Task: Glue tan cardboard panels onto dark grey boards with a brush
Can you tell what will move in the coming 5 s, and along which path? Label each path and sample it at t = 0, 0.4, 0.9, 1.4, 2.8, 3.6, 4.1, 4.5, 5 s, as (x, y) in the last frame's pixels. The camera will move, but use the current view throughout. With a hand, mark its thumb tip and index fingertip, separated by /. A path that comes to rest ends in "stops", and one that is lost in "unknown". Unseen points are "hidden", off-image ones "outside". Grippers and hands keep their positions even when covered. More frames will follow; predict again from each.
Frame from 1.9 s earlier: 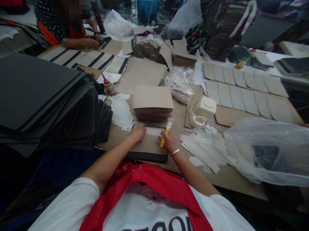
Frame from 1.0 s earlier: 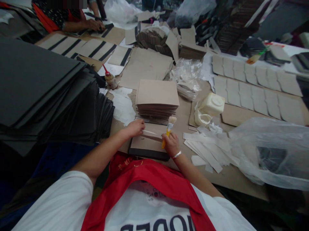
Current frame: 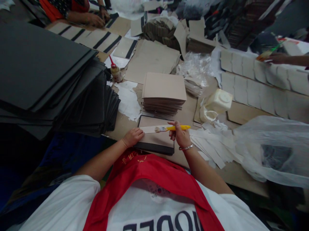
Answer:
yellow-handled glue brush: (172, 128) (159, 126) (173, 122) (186, 124) (179, 120) (177, 126) (172, 124) (174, 125) (176, 122)
white paper strip: (153, 130) (150, 130) (156, 130) (159, 129) (158, 120) (154, 120) stops
dark grey board: (39, 64) (39, 64) (39, 64) (39, 64) (39, 64) (39, 64) (39, 64) (34, 61) outside
left hand: (142, 136)/(144, 135) (142, 136)/(144, 135) (142, 136)/(144, 135) (143, 134)/(144, 134) (145, 117)/(144, 114) (145, 130)/(139, 120) outside outside unknown
right hand: (177, 121)/(169, 124) (158, 124)/(158, 127) (169, 118)/(168, 121) (182, 121)/(180, 122) (172, 122)/(174, 119) (174, 133)/(171, 126) (158, 131)/(160, 123) (160, 133)/(163, 125) (162, 130)/(165, 121)

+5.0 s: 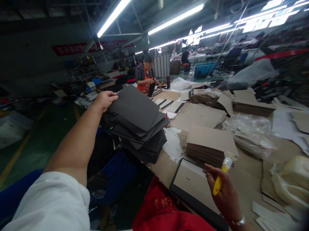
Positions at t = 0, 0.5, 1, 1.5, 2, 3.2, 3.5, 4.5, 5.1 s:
yellow-handled glue brush: (223, 173) (258, 212) (236, 201) (189, 176) (230, 182) (212, 124) (243, 133) (255, 172) (240, 209)
dark grey board: (134, 107) (205, 181) (197, 186) (197, 205) stops
tan cardboard panel: (212, 139) (212, 139) (212, 139) (212, 139) (212, 139) (212, 139) (212, 139) (212, 128) (201, 184)
left hand: (118, 98)/(117, 96) (179, 170)/(177, 169) (178, 177)/(175, 172) (194, 208)/(199, 201) (193, 207)/(199, 201) (220, 160)/(221, 149) (218, 154)/(219, 149) (207, 144)/(204, 140) (180, 176)/(179, 180)
right hand: (208, 176)/(210, 169) (239, 199)/(247, 200) (227, 200)/(231, 198) (187, 172)/(188, 174) (225, 178)/(223, 181) (208, 125)/(208, 126) (236, 130)/(238, 133) (242, 167)/(244, 167) (231, 207)/(230, 207)

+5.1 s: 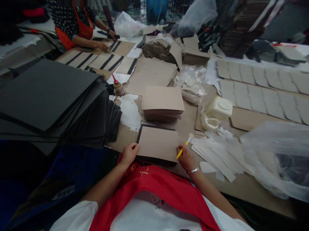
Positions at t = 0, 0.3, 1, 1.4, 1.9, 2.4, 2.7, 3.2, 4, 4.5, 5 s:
yellow-handled glue brush: (183, 148) (180, 144) (177, 143) (174, 142) (167, 134) (173, 135) (159, 127) (184, 135) (200, 146) (195, 142) (179, 135)
white paper strip: hidden hidden hidden hidden hidden hidden hidden hidden hidden (183, 144) (164, 141)
white paper strip: hidden hidden hidden hidden hidden hidden hidden hidden hidden (199, 139) (191, 136)
left hand: (139, 144)/(139, 147) (138, 142)/(137, 146) (139, 142)/(137, 146) (139, 141)/(136, 145) (152, 143)/(153, 141) (156, 142)/(153, 131) (157, 147)/(157, 140) (157, 148)/(158, 141) (170, 149)/(172, 143) (185, 148)/(184, 142) (159, 144)/(159, 143)
right hand: (178, 149)/(178, 148) (174, 146)/(174, 146) (174, 147)/(173, 146) (173, 147)/(172, 145) (163, 140)/(162, 136) (166, 138)/(168, 134) (159, 122)/(157, 126) (184, 131)/(184, 135) (193, 144)/(194, 143) (185, 143)/(188, 140) (171, 142)/(173, 139)

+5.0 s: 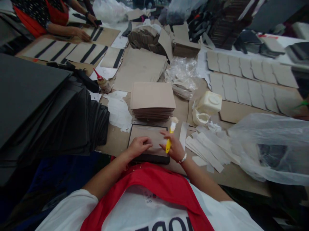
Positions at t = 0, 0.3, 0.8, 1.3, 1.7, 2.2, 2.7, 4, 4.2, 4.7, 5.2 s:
yellow-handled glue brush: (170, 135) (169, 134) (170, 129) (174, 124) (174, 125) (173, 127) (173, 127) (159, 145) (159, 145) (169, 142) (170, 144)
white paper strip: (155, 141) (149, 133) (148, 126) (148, 126) (149, 125) (148, 127) (149, 127) (121, 174) stops
dark grey board: (27, 89) (27, 89) (27, 89) (27, 89) (27, 89) (27, 89) (27, 89) (27, 89) (30, 92) (12, 90) hidden
left hand: (151, 145)/(151, 143) (140, 133)/(138, 134) (136, 128)/(134, 131) (137, 129)/(134, 131) (137, 128)/(134, 131) (136, 128)/(133, 131) (135, 127)/(131, 129) outside outside outside unknown
right hand: (163, 143)/(165, 138) (162, 137)/(165, 136) (163, 133)/(166, 129) (162, 126)/(167, 125) (165, 126)/(168, 125) (164, 130)/(166, 128) (165, 131)/(167, 128) (144, 154)/(146, 149) (145, 155)/(147, 152) (152, 152)/(155, 147) (151, 148)/(157, 141)

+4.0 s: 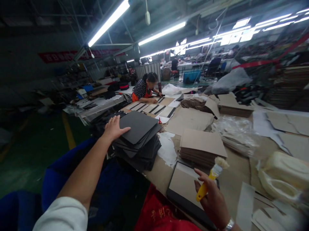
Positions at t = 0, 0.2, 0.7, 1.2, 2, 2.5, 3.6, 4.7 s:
yellow-handled glue brush: (211, 179) (210, 178) (221, 179) (222, 175) outside (294, 192) (287, 166) (230, 133)
dark grey board: (137, 126) (136, 125) (134, 124) (144, 110) (191, 190) (195, 191) stops
left hand: (129, 128)/(119, 117) (124, 125)/(117, 118) (122, 126)/(117, 121) (121, 113)/(123, 111) (178, 185)/(172, 173) (179, 195)/(175, 178) (202, 166)/(205, 157) (206, 156)/(207, 151)
right hand: (195, 183)/(197, 179) (197, 184)/(198, 181) (203, 184)/(206, 180) (205, 174)/(210, 171) outside (282, 189)/(284, 190) (285, 162)/(287, 168) (228, 132)/(228, 135)

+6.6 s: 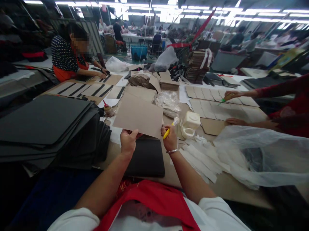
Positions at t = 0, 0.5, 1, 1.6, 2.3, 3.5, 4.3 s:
yellow-handled glue brush: (170, 128) (174, 149) (166, 151) (166, 150) (163, 150) (163, 139) (178, 158)
tan cardboard panel: (139, 115) (148, 146) (143, 151) stops
left hand: (139, 129)/(135, 125) (130, 149)/(130, 151) (127, 155)/(126, 160) (128, 155)/(126, 161) (129, 155)/(126, 161) (137, 158)/(138, 157) (159, 160)/(161, 153)
right hand: (163, 128)/(165, 128) (166, 149)/(169, 148) (160, 152)/(161, 153) (160, 153)/(161, 152) (159, 153)/(160, 151) (159, 137)/(160, 139) (172, 157)/(172, 156)

